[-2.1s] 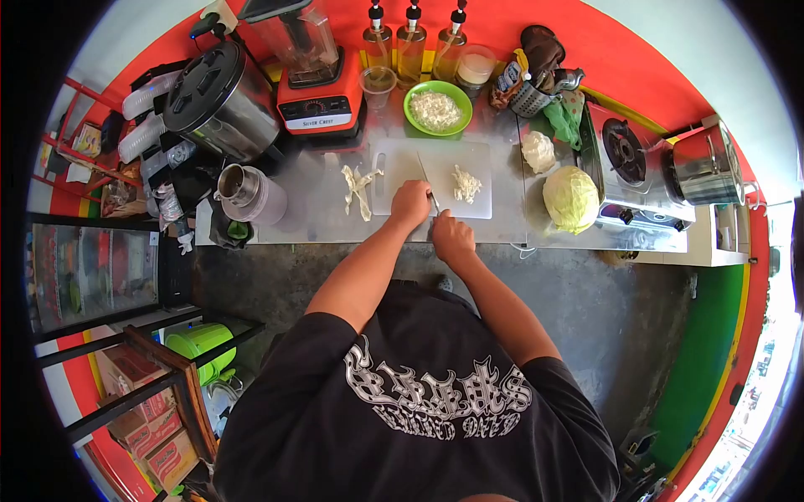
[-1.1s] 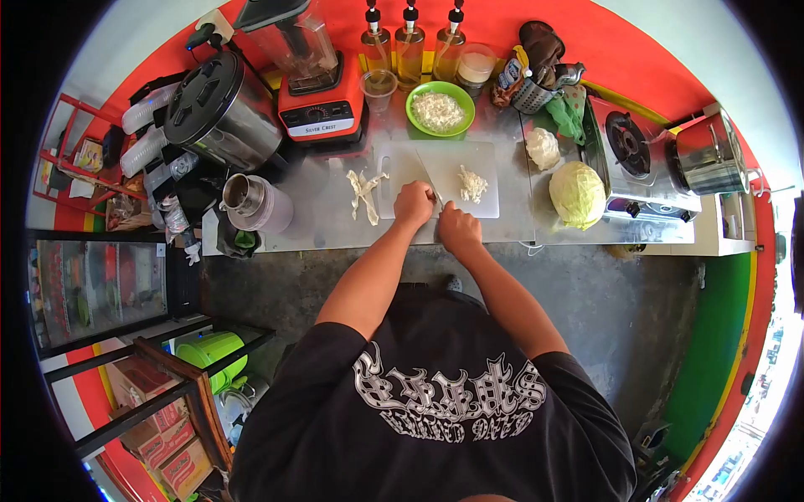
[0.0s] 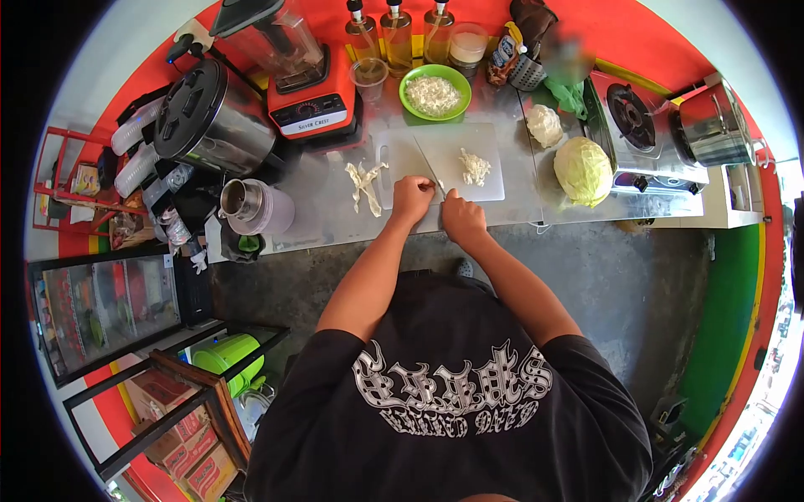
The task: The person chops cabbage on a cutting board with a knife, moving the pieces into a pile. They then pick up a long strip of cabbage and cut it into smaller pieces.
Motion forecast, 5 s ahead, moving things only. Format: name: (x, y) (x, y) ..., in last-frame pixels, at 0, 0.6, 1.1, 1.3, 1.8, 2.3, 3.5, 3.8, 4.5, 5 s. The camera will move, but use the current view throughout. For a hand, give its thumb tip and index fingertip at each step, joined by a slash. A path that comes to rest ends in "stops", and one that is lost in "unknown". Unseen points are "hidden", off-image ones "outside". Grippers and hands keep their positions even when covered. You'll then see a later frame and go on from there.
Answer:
kitchen knife: (432, 172) (428, 167) (426, 169) (427, 170) (426, 167) (427, 171) (428, 173) (437, 180) (471, 174) (457, 176)
long cabbage strip: (372, 174) (372, 174) (372, 174) (372, 174) (372, 174) (372, 174) (372, 174) (378, 170) (372, 169) (438, 179)
left hand: (434, 185)/(432, 181) (432, 185)/(432, 181) (429, 181)/(429, 182) (429, 182)/(430, 184) (429, 182)/(429, 183) (428, 182)/(429, 183) (409, 181)/(415, 179) (382, 180)/(382, 169) (376, 173)/(372, 168) (433, 181)/(437, 178)
right hand: (443, 202)/(455, 203) (440, 195)/(453, 192) (440, 196)/(451, 196) (440, 199)/(452, 198) (438, 196)/(450, 194) (440, 198)/(453, 195) (442, 198)/(454, 197) (454, 207)/(465, 204) (479, 200)/(488, 200) (467, 202)/(478, 204)

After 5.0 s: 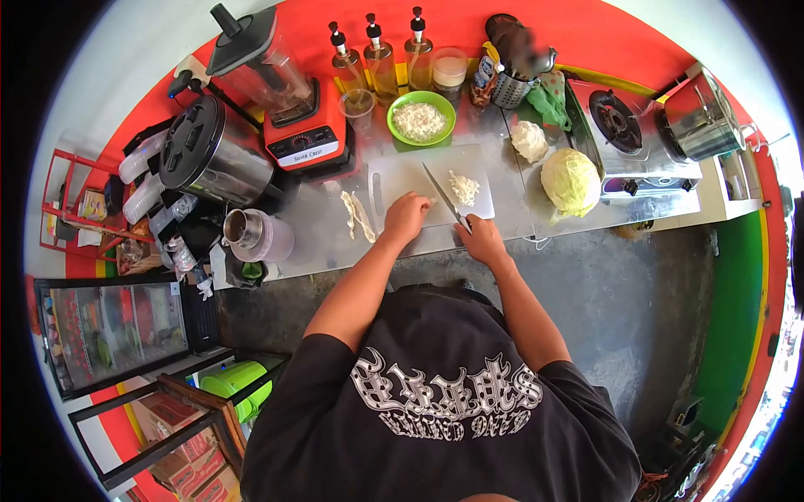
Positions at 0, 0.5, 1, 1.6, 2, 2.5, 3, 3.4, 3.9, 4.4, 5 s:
kitchen knife: (446, 198) (445, 197) (442, 198) (436, 196) (434, 192) (432, 194) (431, 195) stops
right hand: (457, 222)/(468, 224) (456, 223)/(468, 224) (454, 225)/(466, 224) (448, 226)/(460, 225) (444, 220)/(457, 220) (443, 218)/(453, 218) (441, 220)/(452, 221) (438, 219)/(450, 220) (439, 218)/(450, 218) (439, 216)/(450, 215) (438, 223)/(448, 222)

